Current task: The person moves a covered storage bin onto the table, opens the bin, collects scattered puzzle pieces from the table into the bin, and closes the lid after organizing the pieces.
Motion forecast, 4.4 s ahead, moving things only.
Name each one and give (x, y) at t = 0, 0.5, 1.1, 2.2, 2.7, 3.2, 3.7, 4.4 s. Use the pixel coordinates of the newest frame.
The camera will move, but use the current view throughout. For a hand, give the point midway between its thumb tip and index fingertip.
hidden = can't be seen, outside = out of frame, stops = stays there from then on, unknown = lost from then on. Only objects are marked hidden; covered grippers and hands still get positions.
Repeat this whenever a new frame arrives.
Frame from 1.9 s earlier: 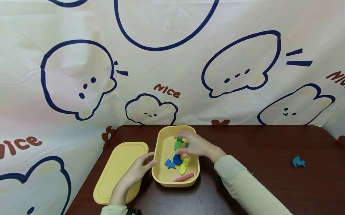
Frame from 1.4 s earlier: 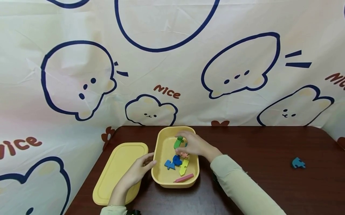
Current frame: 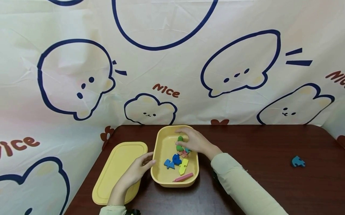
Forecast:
right hand: (172, 138) (175, 137) (180, 138) (193, 139) (203, 141) (215, 141) (226, 142) (239, 141)

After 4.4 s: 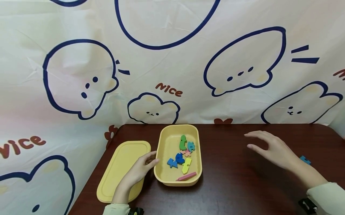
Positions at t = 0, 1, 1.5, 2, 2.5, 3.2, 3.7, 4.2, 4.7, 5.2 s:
right hand: (243, 141) (261, 144) (268, 148) (276, 153) (285, 154) (296, 157) stops

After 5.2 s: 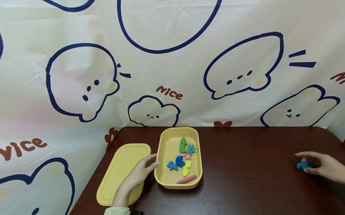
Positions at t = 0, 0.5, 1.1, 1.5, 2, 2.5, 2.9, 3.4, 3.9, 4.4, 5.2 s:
dark teal puzzle piece: (303, 165) (301, 163) (289, 160) (281, 157) (271, 157) (264, 155) (257, 154) (248, 152) (238, 155) (228, 157) (215, 155)
right hand: (297, 161) (294, 160) (281, 157) (273, 154) (264, 153) (256, 153) (249, 152) (240, 151) (230, 154) (221, 156) (207, 154)

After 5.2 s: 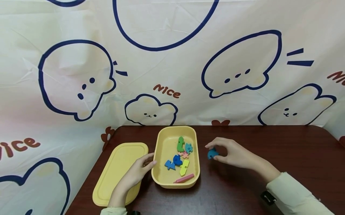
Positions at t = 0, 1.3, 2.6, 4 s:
dark teal puzzle piece: (213, 154) (193, 152) (179, 150) (173, 148)
right hand: (205, 153) (187, 152) (173, 151) (167, 148)

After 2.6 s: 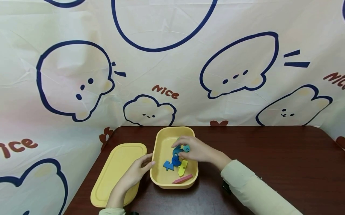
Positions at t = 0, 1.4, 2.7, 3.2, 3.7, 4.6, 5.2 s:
dark teal puzzle piece: (178, 150) (172, 148) stops
right hand: (171, 152) (166, 149) (166, 148) (166, 150) (169, 150) (181, 152) (198, 157)

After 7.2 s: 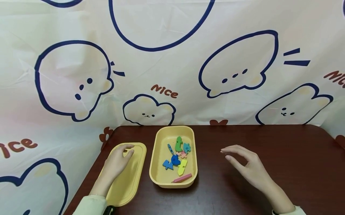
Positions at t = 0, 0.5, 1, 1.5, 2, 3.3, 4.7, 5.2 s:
left hand: (130, 148) (122, 145) (118, 142) (117, 144) (114, 147) (113, 149) (108, 136) (107, 133)

